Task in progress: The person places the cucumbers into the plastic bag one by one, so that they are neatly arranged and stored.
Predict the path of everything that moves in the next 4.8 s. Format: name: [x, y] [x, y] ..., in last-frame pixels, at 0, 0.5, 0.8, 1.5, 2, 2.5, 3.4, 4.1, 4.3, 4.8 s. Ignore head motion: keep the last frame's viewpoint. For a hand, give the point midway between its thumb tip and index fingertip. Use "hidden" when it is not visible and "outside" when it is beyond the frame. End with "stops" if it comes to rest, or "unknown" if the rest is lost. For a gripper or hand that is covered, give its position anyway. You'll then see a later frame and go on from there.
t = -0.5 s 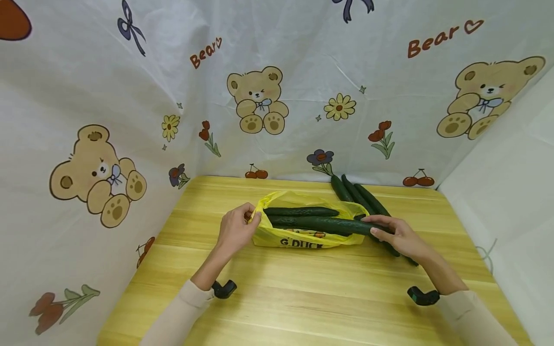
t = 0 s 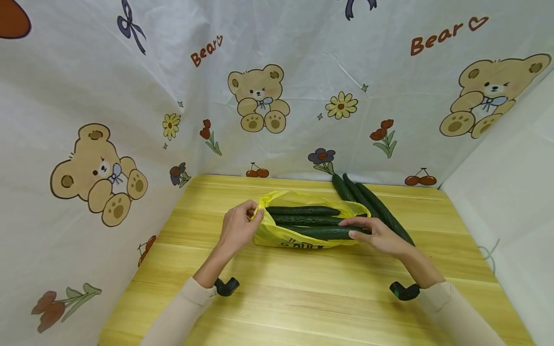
green cucumber: [325, 233] [310, 229] [308, 230] [314, 233] [316, 239] stops
green cucumber: [390, 219] [390, 219] [390, 219] [390, 219] [390, 219] [390, 219] [393, 220] [392, 206] [393, 205] [397, 203]
right hand: [349, 229] [330, 224] [326, 226] [337, 225] [381, 212] [406, 224] [402, 226] [416, 215] [417, 214] [421, 212]

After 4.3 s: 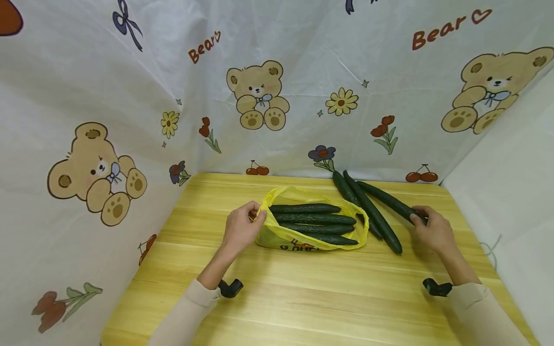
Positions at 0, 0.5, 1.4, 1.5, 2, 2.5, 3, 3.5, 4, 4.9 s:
green cucumber: [395, 203] [398, 200] [386, 203] [383, 202] [369, 208] [355, 209] [332, 213] [317, 213] [310, 211] [315, 209]
right hand: [418, 211] [423, 209] [414, 209] [412, 210] [398, 214] [383, 211] [364, 212] [345, 209] [327, 209] [331, 202]

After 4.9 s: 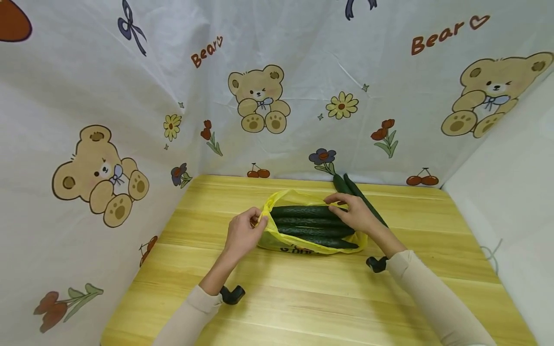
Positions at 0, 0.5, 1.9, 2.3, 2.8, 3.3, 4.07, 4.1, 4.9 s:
green cucumber: [374, 212] [374, 212] [374, 216] [373, 207] [378, 205] [382, 203] [387, 203] [386, 203] [373, 212]
right hand: [331, 205] [347, 206] [385, 222] [393, 220] [403, 217] [409, 216] [414, 215] [413, 215] [404, 222]

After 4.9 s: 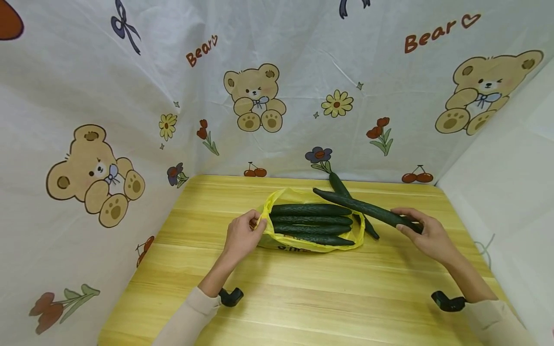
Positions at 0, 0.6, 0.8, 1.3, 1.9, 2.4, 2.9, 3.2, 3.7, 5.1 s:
green cucumber: [368, 209] [359, 216] [353, 219] [335, 220] [318, 218] [309, 219] stops
right hand: [399, 219] [391, 225] [387, 226] [368, 223] [347, 218] [327, 219] [330, 214] [341, 214] [376, 211] [379, 210]

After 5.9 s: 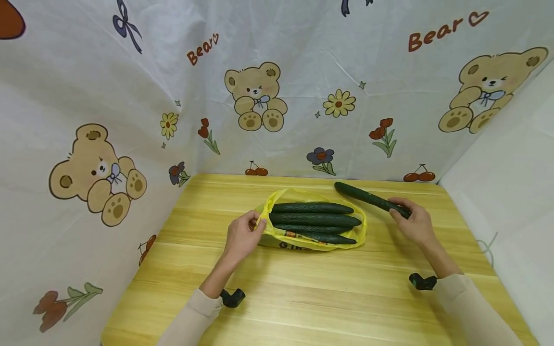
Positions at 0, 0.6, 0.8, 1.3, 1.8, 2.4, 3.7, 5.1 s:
yellow plastic bag: [311, 226] [311, 226] [311, 226] [311, 226] [311, 226] [309, 226] [309, 226] [309, 214]
green cucumber: [372, 199] [381, 201] [381, 203] [369, 212] [343, 224] [318, 226] [309, 229] hidden
left hand: [268, 224] [269, 224] [269, 224] [269, 224] [270, 224] [268, 223] [267, 216] [263, 185]
right hand: [394, 205] [407, 209] [407, 210] [398, 217] [371, 225] [342, 222] [346, 221] [386, 177]

